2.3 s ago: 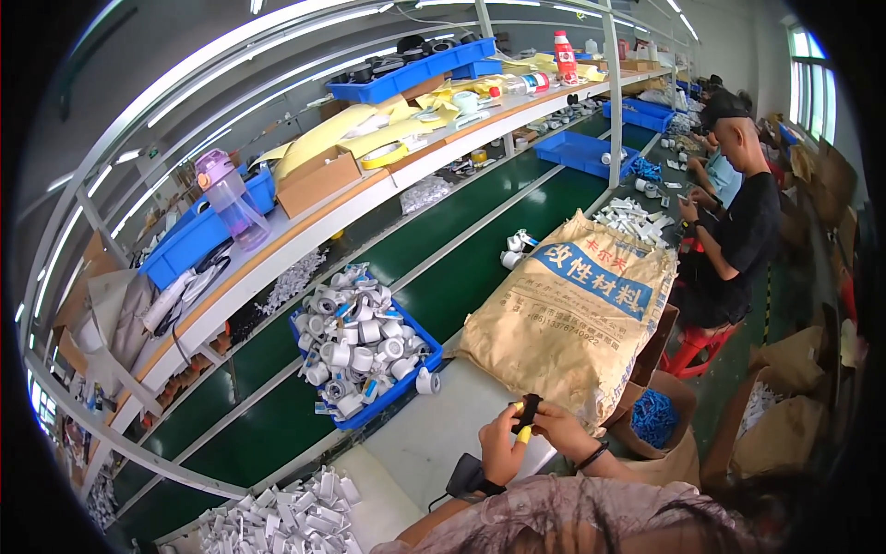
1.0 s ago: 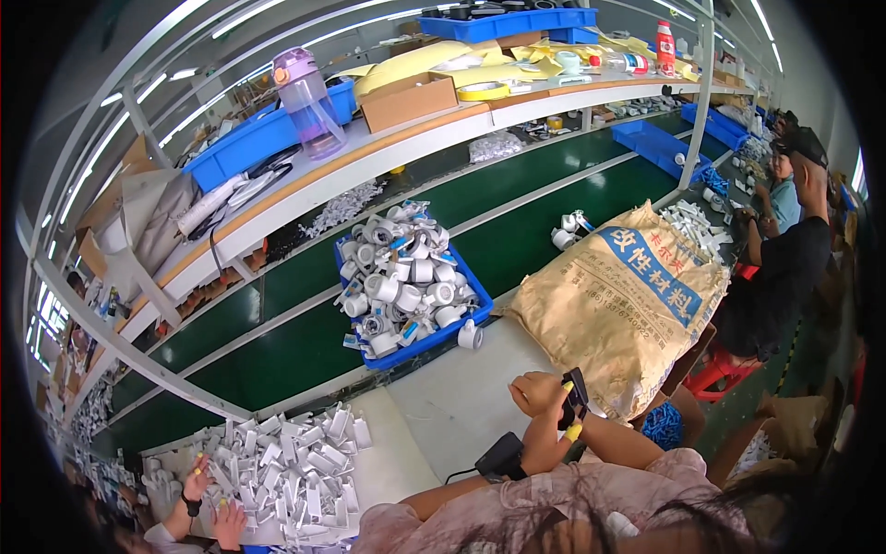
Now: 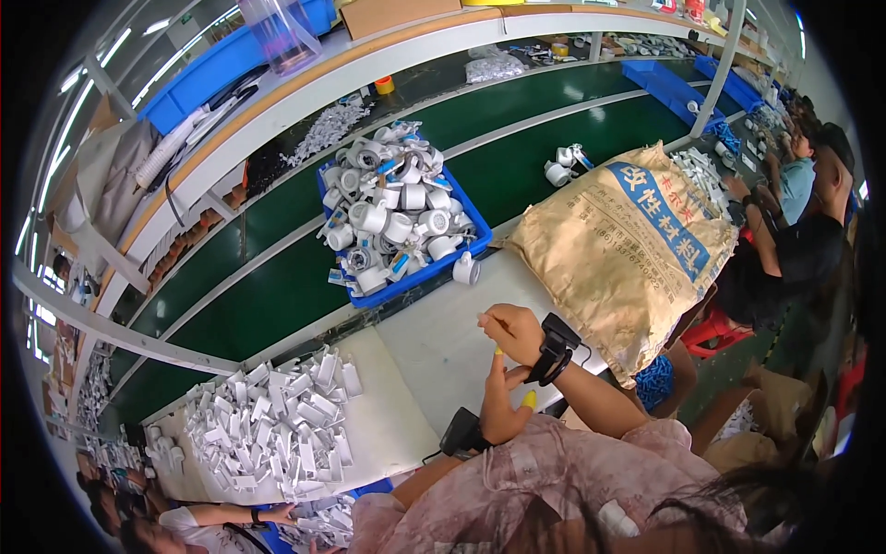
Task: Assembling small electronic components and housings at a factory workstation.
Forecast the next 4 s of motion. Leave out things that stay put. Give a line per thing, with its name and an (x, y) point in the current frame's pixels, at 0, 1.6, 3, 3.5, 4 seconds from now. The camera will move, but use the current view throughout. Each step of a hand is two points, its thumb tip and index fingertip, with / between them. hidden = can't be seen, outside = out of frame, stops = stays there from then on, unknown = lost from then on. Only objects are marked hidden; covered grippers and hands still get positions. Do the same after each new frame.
white lamp socket assembly with blue label: (558, 172) (558, 172) (558, 172) (558, 172) (522, 213)
left hand: (530, 397)/(498, 349) (427, 495)/(436, 503) (310, 546)/(314, 540) (338, 485)/(349, 487) (348, 413)/(361, 408)
right hand: (482, 321)/(484, 325) (587, 436)/(589, 433) (589, 466)/(598, 469) (558, 402)/(562, 405) (522, 191)/(535, 191)

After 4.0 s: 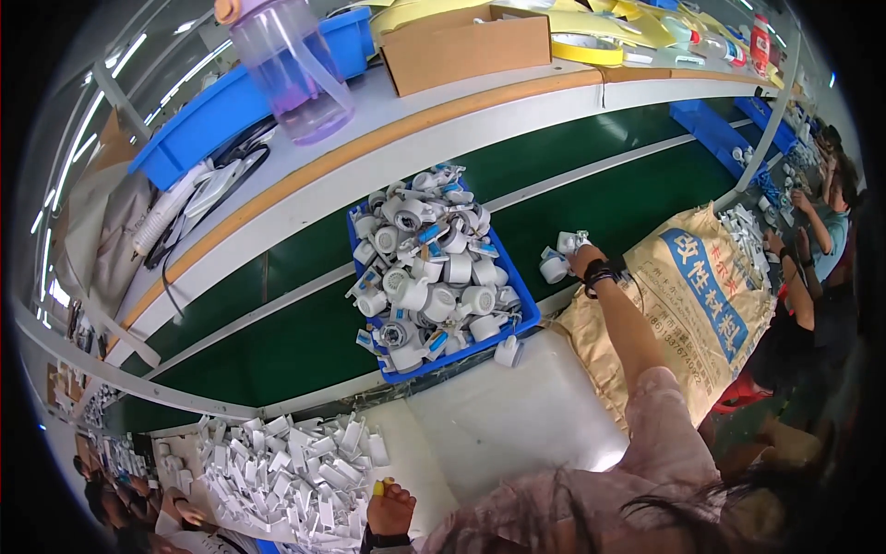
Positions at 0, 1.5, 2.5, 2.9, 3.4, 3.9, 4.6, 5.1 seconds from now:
white lamp socket assembly with blue label: (556, 265) (462, 475) (429, 492) (427, 496) (421, 503) (416, 507) (416, 512) (412, 516)
left hand: (371, 485)/(385, 482) (457, 473)/(441, 451) (457, 485)/(455, 465) (465, 493)/(461, 469) (465, 490)/(462, 471) (467, 495)/(465, 472) (478, 490)/(470, 469) (474, 489)/(474, 473)
right hand: (566, 255)/(578, 253) (497, 475)/(490, 471) (476, 477)/(469, 473) (477, 479)/(471, 475) (481, 480)/(473, 478) (482, 479)/(475, 478) (487, 485)/(481, 480) (488, 484)/(482, 481)

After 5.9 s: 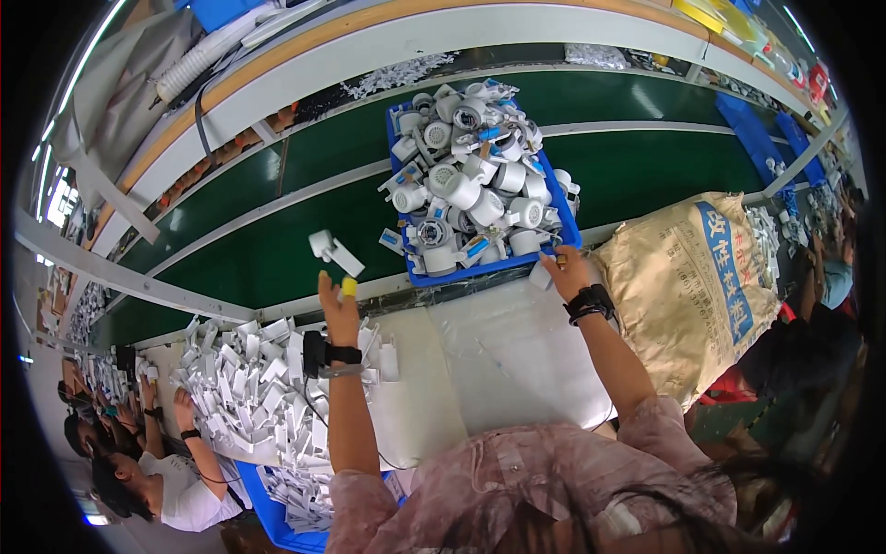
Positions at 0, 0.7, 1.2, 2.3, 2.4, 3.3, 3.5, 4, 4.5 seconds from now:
white lamp socket assembly with blue label: (334, 252) (257, 256) stops
white lamp socket assembly with blue label: (543, 273) (539, 395) (480, 400) (481, 388) (480, 387) (478, 388) (480, 388) (474, 387) (316, 276)
left hand: (360, 285)/(341, 270) (519, 375)/(515, 344) (492, 390)/(490, 370) (498, 397)/(498, 369) (499, 398)/(499, 370) (505, 393)/(503, 368) (505, 392)/(503, 367) (495, 384)/(499, 373) (343, 313)/(337, 300)
right hand: (549, 261)/(564, 254) (540, 366)/(540, 359) (530, 387)/(525, 393) (516, 386)/(515, 379) (516, 386)/(515, 379) (519, 386)/(517, 378) (519, 387)/(517, 380) (512, 388)/(513, 379) (510, 300)/(506, 289)

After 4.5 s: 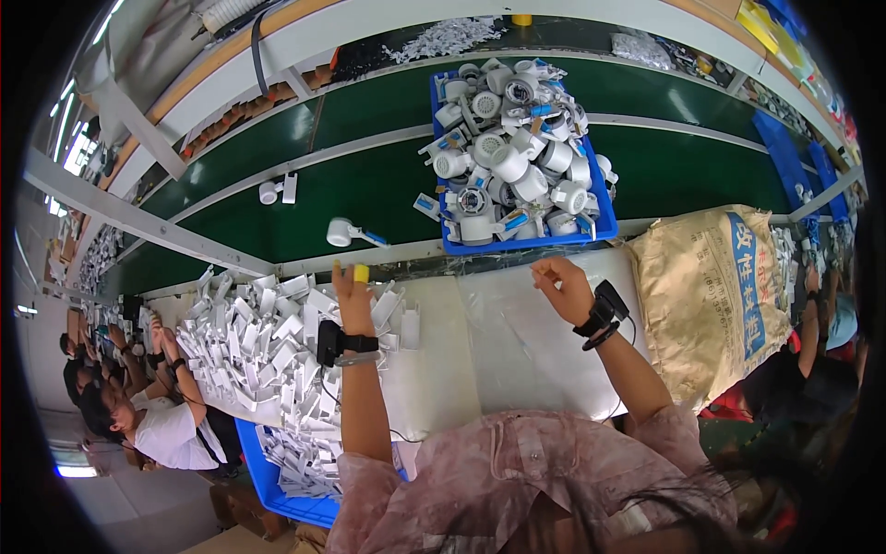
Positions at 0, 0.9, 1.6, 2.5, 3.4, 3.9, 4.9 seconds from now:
white lamp socket assembly with blue label: (350, 233) (278, 207) stops
white lamp socket assembly with blue label: (487, 227) (503, 241) (525, 319) (509, 350) (515, 361) (513, 365) (425, 301)
left hand: (363, 279)/(357, 264) (501, 352)/(506, 336) (483, 340)/(467, 305) (504, 352)/(513, 335) (516, 371)/(520, 346) (519, 370)/(522, 343) (415, 293)/(425, 291)
right hand: (539, 279)/(536, 267) (524, 263)/(533, 253) (520, 314)/(520, 325) (536, 353)/(537, 344) (534, 364)/(533, 356) (536, 363)/(535, 356) (509, 304)/(507, 288)

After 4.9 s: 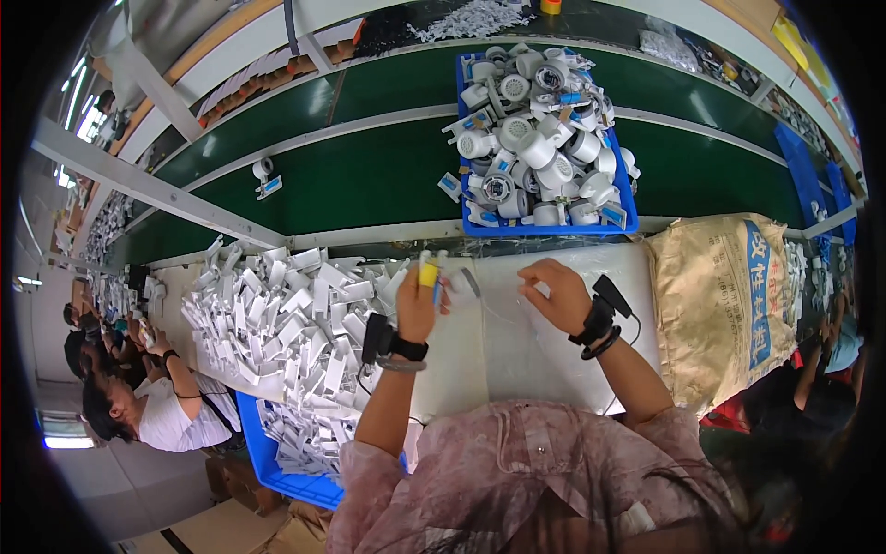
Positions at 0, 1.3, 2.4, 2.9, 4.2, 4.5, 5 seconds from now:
white lamp socket assembly with blue label: (446, 283) (248, 193) stops
white lamp socket assembly with blue label: (501, 209) (522, 328) (529, 380) (529, 348) (542, 366) stops
left hand: (429, 274)/(439, 272) (527, 352)/(524, 307) (521, 348)/(533, 315) (507, 333)/(515, 315) (524, 361)/(533, 332) (523, 362)/(532, 333) (531, 356)/(534, 332)
right hand: (525, 291)/(524, 275) (533, 334)/(526, 323) (541, 350)/(524, 352) (548, 331)/(551, 321) (543, 355)/(546, 348) stops

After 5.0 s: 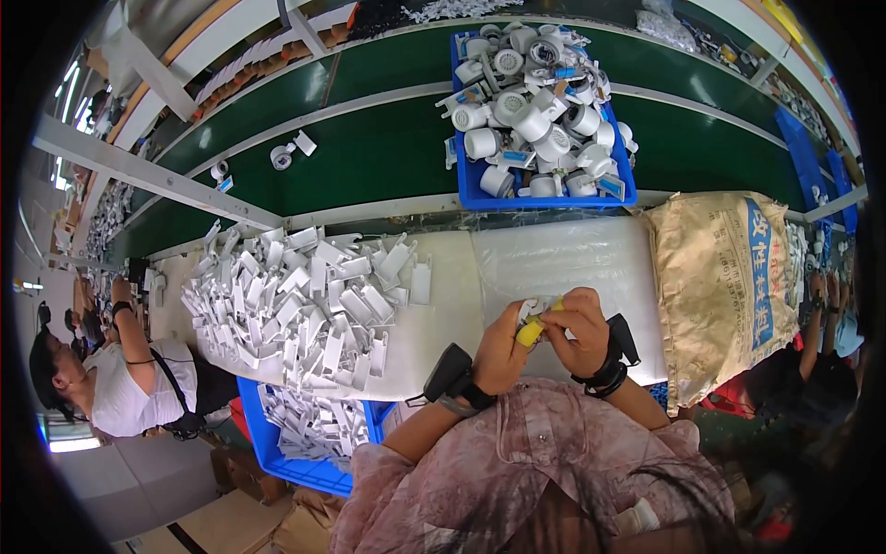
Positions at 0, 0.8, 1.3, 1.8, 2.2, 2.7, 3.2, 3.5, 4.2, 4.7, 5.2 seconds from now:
white lamp socket assembly with blue label: (532, 313) (356, 143) (287, 160) stops
white lamp socket assembly with blue label: (508, 163) (507, 165) (500, 211) (517, 314) (522, 319) (521, 307) (521, 304) (521, 308) (523, 310) stops
left hand: (531, 326)/(534, 303) (418, 246)/(404, 222) (482, 283)/(491, 272) (514, 310)/(526, 307) (488, 310)/(499, 305) (501, 306)/(506, 285) (514, 318)/(516, 294) (514, 319)/(518, 294) (522, 333)/(526, 298) (518, 336)/(527, 299) (533, 335)/(527, 297)
right hand: (548, 324)/(547, 317) (520, 186)/(525, 160) (522, 232)/(521, 219) (534, 311)/(524, 285) (543, 335)/(532, 333) (543, 308)/(548, 299) (547, 315)/(545, 301) (544, 319)/(542, 308) (542, 325)/(540, 315) stops

